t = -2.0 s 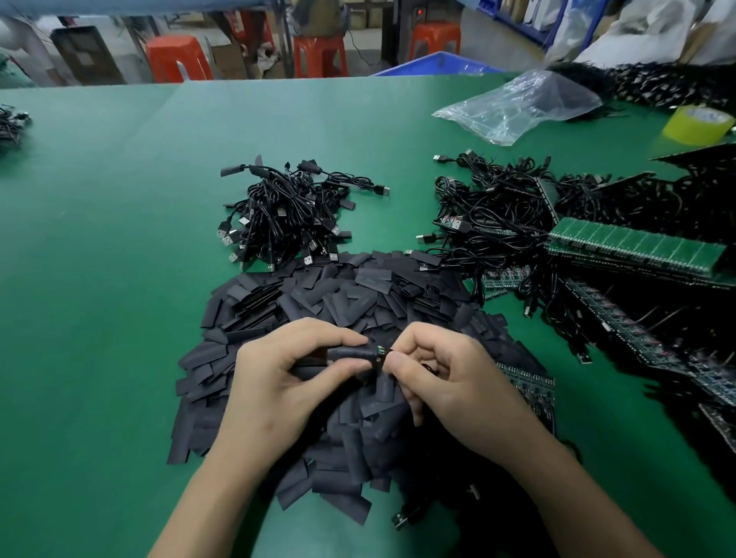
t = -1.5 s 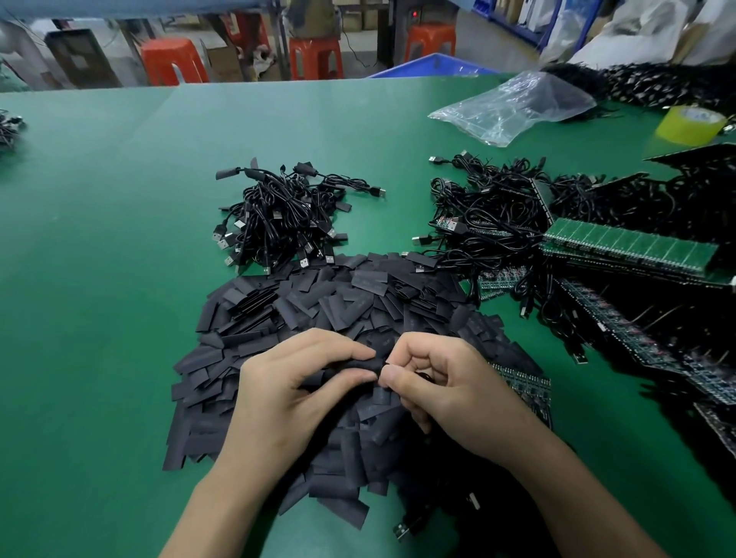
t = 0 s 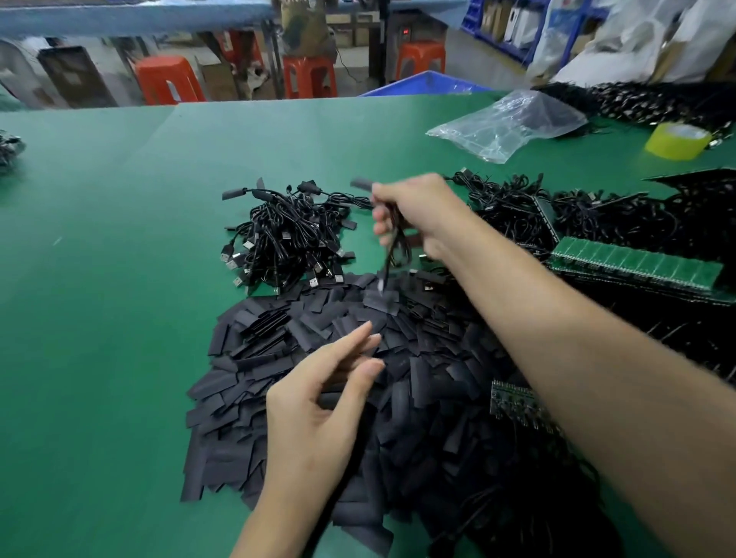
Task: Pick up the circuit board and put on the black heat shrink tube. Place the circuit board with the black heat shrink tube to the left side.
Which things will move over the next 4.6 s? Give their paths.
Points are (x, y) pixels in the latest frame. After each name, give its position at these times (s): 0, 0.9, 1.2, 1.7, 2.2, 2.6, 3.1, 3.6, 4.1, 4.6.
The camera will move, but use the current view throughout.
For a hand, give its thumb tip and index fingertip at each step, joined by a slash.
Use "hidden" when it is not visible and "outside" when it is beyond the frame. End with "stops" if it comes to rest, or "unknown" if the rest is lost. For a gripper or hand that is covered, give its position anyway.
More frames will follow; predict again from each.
circuit board strip with USB cables: (517, 405) (517, 400) (527, 400) (458, 388) (462, 396) (463, 398) (524, 384) (595, 413) (545, 409) (498, 406)
small circuit board with USB cable: hidden hidden hidden (415, 394) (417, 400) (416, 403) (405, 387) (361, 359) (390, 370) (544, 269)
left hand: (368, 361)/(367, 321) (378, 361)/(386, 340) (394, 373)/(404, 355) (420, 399)/(415, 391) (418, 400)/(417, 391) (420, 396)/(421, 392) (400, 383)/(404, 379) (348, 351)/(357, 343) (391, 372)/(386, 362) (407, 404)/(379, 377)
right hand: (375, 199)/(372, 210) (475, 396)/(488, 366) (486, 399)/(508, 390) (413, 401)/(431, 384) (427, 398)/(424, 388) (423, 404)/(429, 401) (498, 394)/(497, 385) (566, 387)/(546, 371) (409, 399)/(399, 376) (513, 304)/(486, 340)

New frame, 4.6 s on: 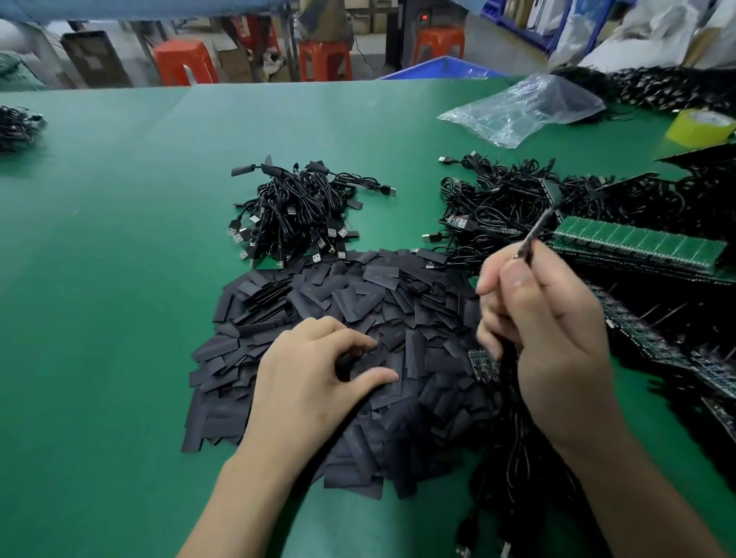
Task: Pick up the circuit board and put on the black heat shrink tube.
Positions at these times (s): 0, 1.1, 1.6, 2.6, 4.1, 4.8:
small circuit board with USB cable: (536, 231) (422, 312) (421, 312) (398, 360) (394, 375) (402, 356)
black heat shrink tube: hidden (381, 340) (381, 347) (369, 346) (371, 370) (378, 355)
left hand: (401, 371)/(376, 346) (361, 356)/(367, 327) (386, 353)/(380, 332) (372, 356)/(371, 336) (381, 377)/(384, 355) (390, 364)/(388, 343)
right hand: (505, 267)/(476, 302) (407, 335)/(430, 360) (431, 311)/(414, 355) (401, 368)/(445, 394) (404, 373)/(428, 399) (411, 357)/(420, 364)

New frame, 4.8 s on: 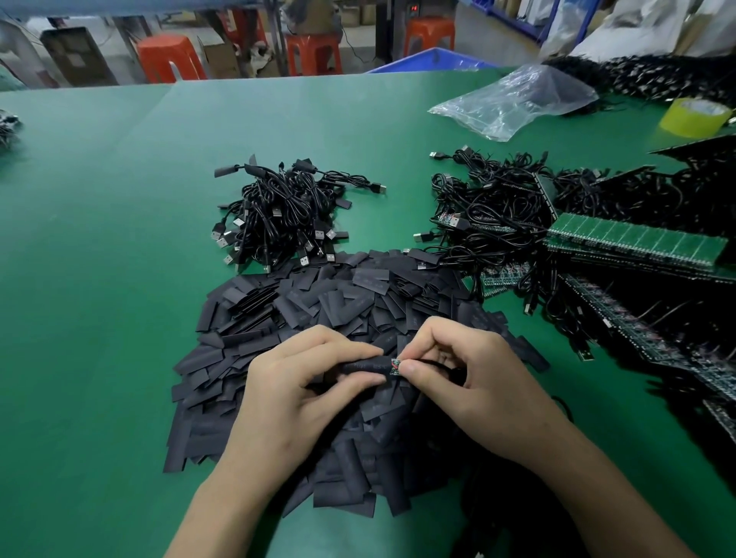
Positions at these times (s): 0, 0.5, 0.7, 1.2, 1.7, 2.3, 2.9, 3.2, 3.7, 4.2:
small circuit board with USB cable: (391, 366) (388, 370) (391, 371) (386, 355) (379, 349) (383, 349) (381, 339) stops
black heat shrink tube: (366, 366) (367, 370) (370, 372) (358, 356) (352, 350) (359, 349) (373, 337) stops
left hand: (379, 375)/(377, 352) (384, 375)/(382, 354) (388, 380)/(388, 357) (372, 360)/(371, 343) (369, 354)/(365, 336) (375, 357)/(369, 329) (359, 344)/(351, 322) (358, 343)/(354, 319) stops
right hand: (401, 366)/(410, 374) (400, 367)/(407, 377) (399, 370)/(409, 379) (397, 364)/(397, 356) (398, 351)/(404, 355) (399, 352)/(398, 343) (406, 342)/(409, 339) (410, 343)/(408, 332) (406, 346)/(415, 343) (406, 349)/(410, 346)

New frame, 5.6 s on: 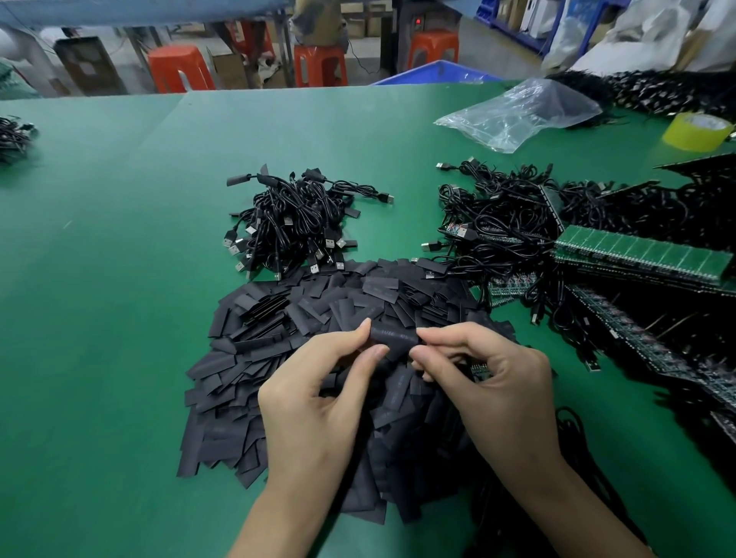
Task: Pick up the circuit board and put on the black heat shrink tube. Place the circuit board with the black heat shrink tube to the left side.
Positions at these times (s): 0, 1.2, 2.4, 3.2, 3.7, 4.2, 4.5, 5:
circuit board strip with USB cables: (481, 372) (481, 372) (517, 370) (463, 378) (501, 368) (515, 377) stops
small circuit board with USB cable: (398, 338) (304, 155) (353, 181) stops
black heat shrink tube: (393, 337) (296, 154) (353, 179) stops
small circuit board with USB cable: hidden hidden (484, 378) (429, 389) (402, 376) (400, 348) (417, 316) (413, 299)
left hand: (375, 348)/(369, 327) (337, 328)/(341, 309) (420, 378)/(425, 359) (432, 401)/(438, 393) (410, 381)/(408, 382) (374, 342)/(379, 341) (367, 325)/(352, 305) (373, 328)/(361, 319)
right hand: (418, 348)/(420, 334) (335, 169)/(345, 187) (489, 382)/(506, 361) (442, 388)/(442, 384) (473, 367)/(478, 370) (400, 372)/(400, 406) (426, 334)/(439, 371) (401, 308)/(401, 331)

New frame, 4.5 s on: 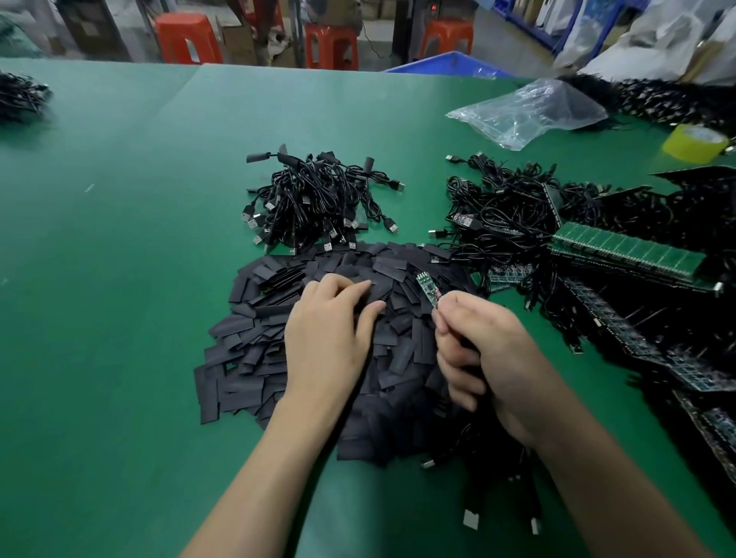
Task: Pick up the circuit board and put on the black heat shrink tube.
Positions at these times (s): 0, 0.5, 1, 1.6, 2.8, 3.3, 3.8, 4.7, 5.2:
small circuit board with USB cable: (429, 289) (424, 277) (407, 296) (404, 317) (401, 345) (400, 336) (399, 337) (389, 316) (389, 316)
black heat shrink tube: hidden (370, 302) (392, 326) (376, 320) (386, 343) (380, 336) (380, 338) (381, 310) (384, 311)
left hand: (378, 299)/(365, 280) (384, 301)/(373, 294) (393, 327)/(385, 312) (372, 321)/(370, 310) (391, 346)/(388, 330) (387, 340)/(385, 323) (388, 342)/(386, 326) (382, 321)/(366, 285) (369, 313)/(368, 286)
right hand: (436, 306)/(446, 337) (412, 283)/(411, 304) (408, 304)/(410, 327) (422, 309)/(428, 347) (403, 335)/(410, 365) (405, 334)/(410, 349) (402, 336)/(407, 354) (404, 325)/(404, 342) (403, 327)/(400, 344)

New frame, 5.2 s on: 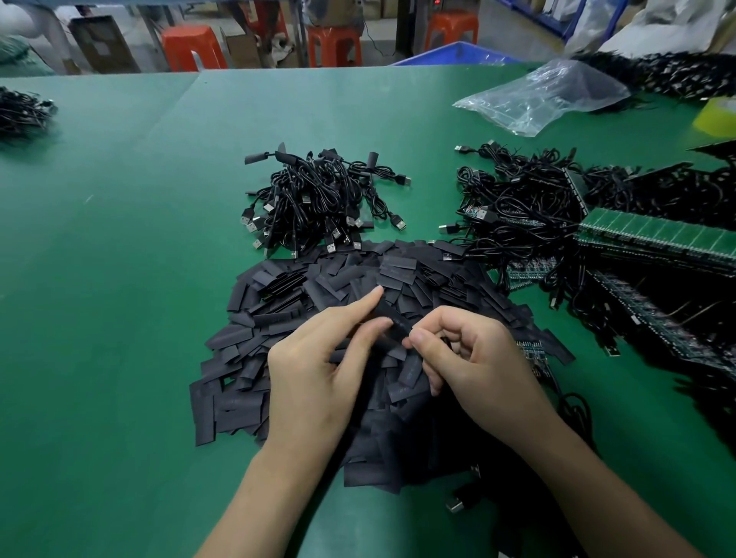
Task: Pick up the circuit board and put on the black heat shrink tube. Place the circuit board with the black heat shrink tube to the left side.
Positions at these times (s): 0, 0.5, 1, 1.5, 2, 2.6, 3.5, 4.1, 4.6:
circuit board strip with USB cables: (532, 356) (532, 356) (532, 356) (531, 363) (451, 348) (454, 368) (506, 364) (534, 362) hidden
small circuit board with USB cable: (397, 321) (408, 294) hidden hidden hidden hidden hidden hidden hidden
black heat shrink tube: (391, 315) (394, 285) hidden hidden hidden hidden hidden hidden hidden
small circuit board with USB cable: hidden hidden (506, 364) (516, 369) (427, 367) (428, 385) (447, 296) (412, 318) (424, 313)
black heat shrink tube: hidden hidden hidden hidden hidden hidden hidden (356, 323) (406, 332)
left hand: (375, 318)/(372, 288) (343, 300)/(344, 276) (356, 307)/(364, 290) (371, 316)/(382, 302) (436, 366)/(438, 356) (434, 373)/(433, 384) (379, 318)/(374, 287) (374, 320)/(372, 316) (389, 333)/(398, 321)
right hand: (414, 332)/(411, 352) (420, 303)/(417, 309) (400, 184)/(409, 185) (514, 363)/(539, 348) (440, 351)/(442, 351) (439, 361)/(427, 367) (448, 298)/(447, 333) (419, 317)/(422, 351) (425, 324)/(418, 341)

